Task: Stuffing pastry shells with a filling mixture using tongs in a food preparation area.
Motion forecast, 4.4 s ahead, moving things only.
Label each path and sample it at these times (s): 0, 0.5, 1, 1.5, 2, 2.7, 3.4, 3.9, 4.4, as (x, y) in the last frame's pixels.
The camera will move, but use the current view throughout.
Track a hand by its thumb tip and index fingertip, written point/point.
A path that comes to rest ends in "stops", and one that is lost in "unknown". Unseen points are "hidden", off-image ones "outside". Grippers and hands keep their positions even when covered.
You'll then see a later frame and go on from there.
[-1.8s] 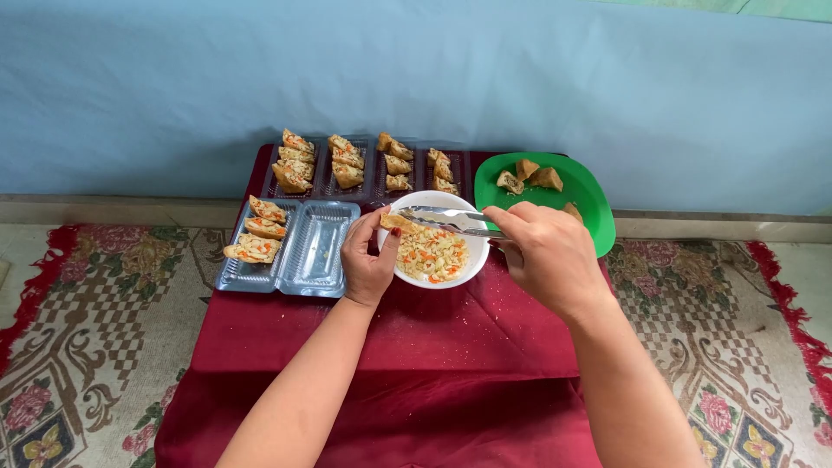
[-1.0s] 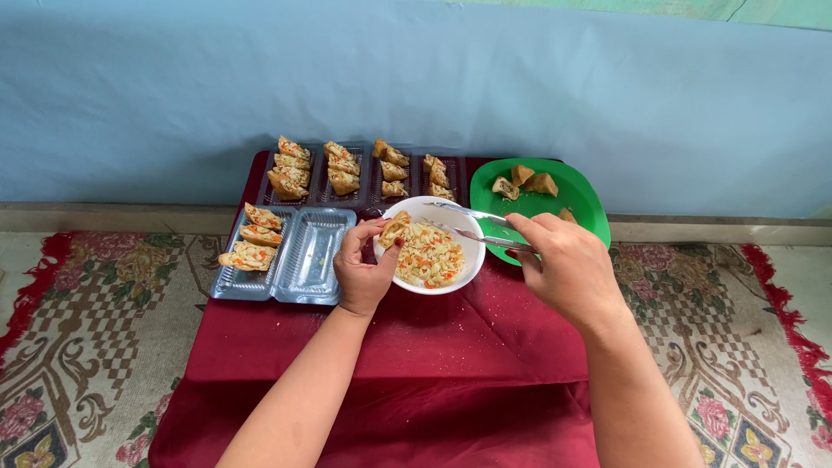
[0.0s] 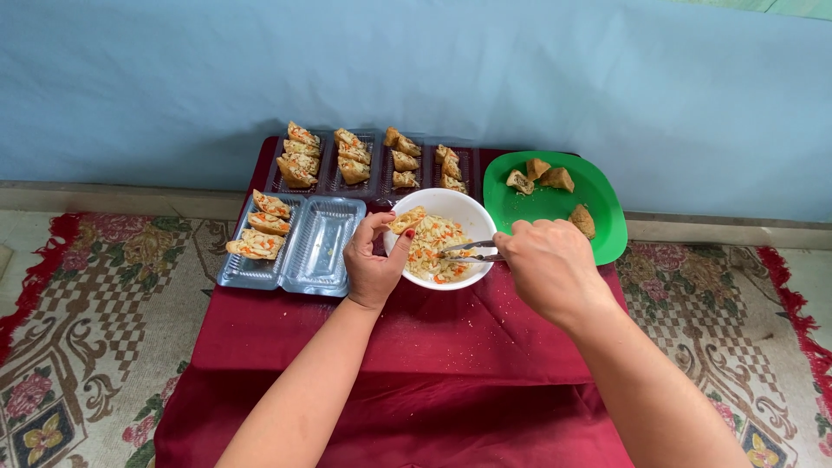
metal tongs: (494, 251) (499, 216) (514, 211) (516, 225) (492, 249) (499, 244) (486, 209) (466, 214) (499, 213)
stuffed fried pastry shell: (407, 220) (408, 224) (408, 221) (400, 231) (396, 235) (408, 244) stops
left hand: (412, 233)/(393, 222) (415, 235)/(395, 225) (412, 232)/(391, 223) (410, 247)/(389, 234) (410, 244)/(381, 242) (419, 252)/(393, 251) (416, 258)/(395, 244) stops
right hand: (519, 243)/(509, 251) (534, 214)/(510, 208) (551, 225)/(527, 199) (547, 245)/(526, 212) (528, 251)/(499, 240) (533, 254)/(510, 244) (509, 208)/(487, 188) (481, 213)/(478, 200) (530, 212)/(514, 199)

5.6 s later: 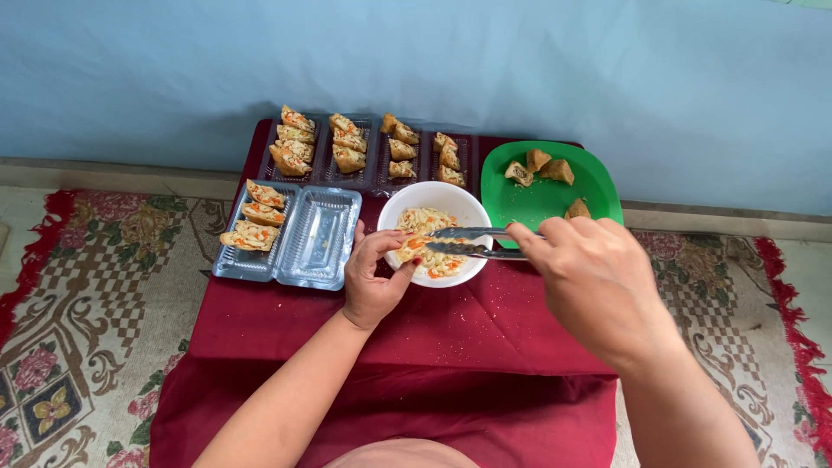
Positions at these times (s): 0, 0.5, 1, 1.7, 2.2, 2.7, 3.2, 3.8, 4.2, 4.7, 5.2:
metal tongs: (507, 243) (480, 250) (514, 238) (478, 240) (470, 215) (502, 234) (508, 240) (501, 218) (481, 230) (498, 236) (487, 248)
stuffed fried pastry shell: (412, 247) (400, 244) (397, 240) (396, 240) (395, 237) (392, 236) (393, 235) stops
left hand: (417, 261)/(398, 247) (413, 251)/(387, 249) (410, 248)/(385, 246) stops
right hand: (546, 252)/(516, 224) (509, 249)/(486, 235) (559, 248)/(527, 229) (506, 251)/(481, 232) (492, 213)/(467, 189) (539, 251)/(512, 219) (542, 254)/(515, 230) (543, 228)/(512, 214) (519, 238)/(489, 221) (540, 250)/(511, 228) (524, 246)/(490, 243)

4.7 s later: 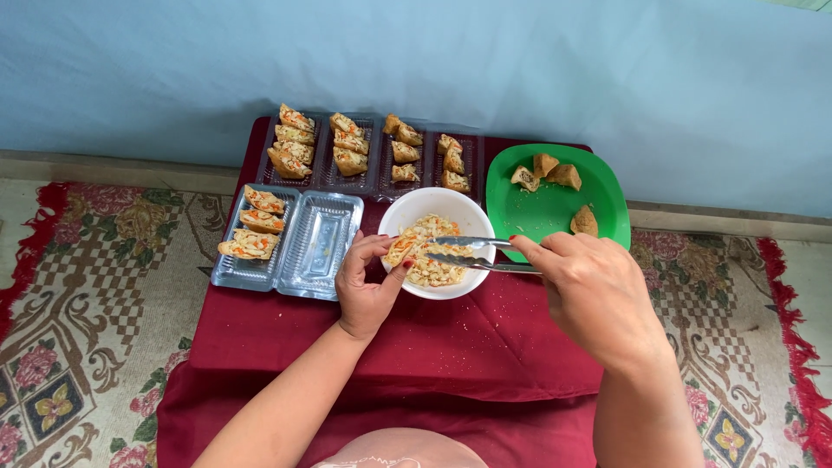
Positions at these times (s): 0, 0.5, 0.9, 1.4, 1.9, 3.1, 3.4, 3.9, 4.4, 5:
metal tongs: (504, 255) (492, 264) (506, 255) (492, 244) (493, 253) (490, 265) (488, 266) (510, 251) (514, 261) (521, 250)
right hand: (548, 271)/(518, 248) (530, 264)/(494, 258) (550, 266)/(520, 256) (529, 251)/(501, 239) (536, 273)/(506, 247) (529, 290)/(504, 251) (527, 290)/(499, 253) (549, 279)/(524, 239) (559, 272)/(519, 253) (562, 270)/(534, 254)

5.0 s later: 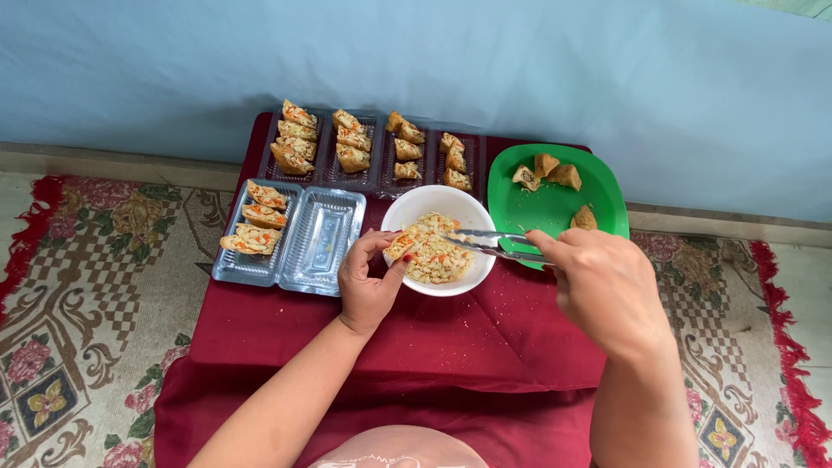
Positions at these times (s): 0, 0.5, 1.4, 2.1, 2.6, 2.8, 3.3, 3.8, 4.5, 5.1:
metal tongs: (523, 247) (493, 243) (513, 228) (511, 239) (515, 240) (511, 245) (513, 243) (515, 235) (506, 232) (502, 230)
stuffed fried pastry shell: (400, 244) (401, 248) (398, 244) (402, 245) (404, 245) (406, 244) (405, 249) (402, 179) (412, 185) (413, 191)
left hand: (414, 254)/(389, 249) (416, 255)/(393, 249) (413, 256)/(393, 241) (414, 257)/(400, 248) (414, 255)/(402, 241) (414, 253)/(403, 235) (417, 258)/(410, 245) (402, 194)/(403, 170) (410, 198)/(413, 183) (408, 206)/(411, 190)
right hand: (562, 267)/(536, 251) (527, 247)/(499, 238) (508, 256)/(531, 228) (506, 262)/(531, 237) (508, 262)/(534, 238) (503, 267)/(528, 240) (510, 267)/(532, 243) (544, 268)/(520, 218) (524, 232)/(515, 229) (517, 234)/(497, 216)

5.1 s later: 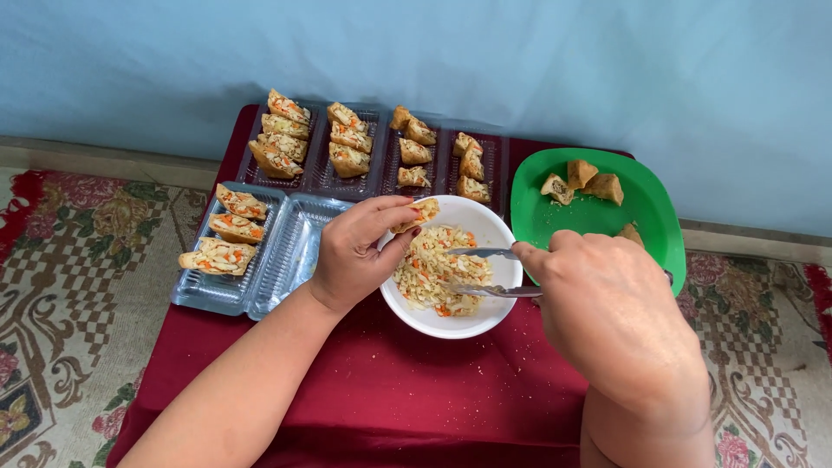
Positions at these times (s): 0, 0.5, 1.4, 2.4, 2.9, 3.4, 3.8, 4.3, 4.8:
metal tongs: (533, 273) (524, 268) (539, 258) (539, 256) (533, 243) (527, 241) (534, 244) (538, 277) (545, 262)
right hand: (554, 280)/(525, 253) (551, 282)/(522, 246) (568, 271)/(537, 245) (584, 265)/(552, 241) (570, 247)/(538, 232) (541, 242)/(528, 231) (574, 253)/(542, 226) (558, 285)/(556, 287) (603, 266)/(557, 250)

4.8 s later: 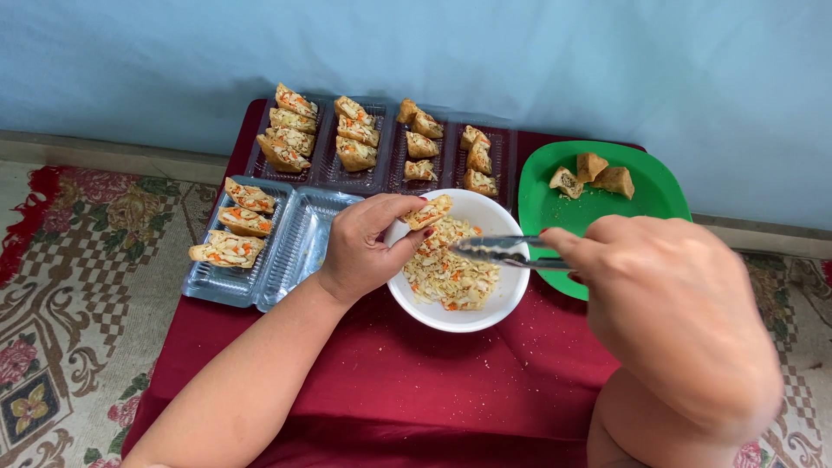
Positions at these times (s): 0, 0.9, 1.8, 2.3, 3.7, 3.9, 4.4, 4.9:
metal tongs: (551, 254) (535, 217) (531, 225) (530, 264) (550, 223) (538, 227) (527, 231) (521, 232)
right hand: (610, 257)/(563, 241) (574, 227)/(542, 195) (575, 231)/(535, 207) (543, 272)/(526, 247) (602, 242)/(573, 205) (583, 245)/(548, 210) (575, 243)/(535, 214) (573, 246)/(533, 219)

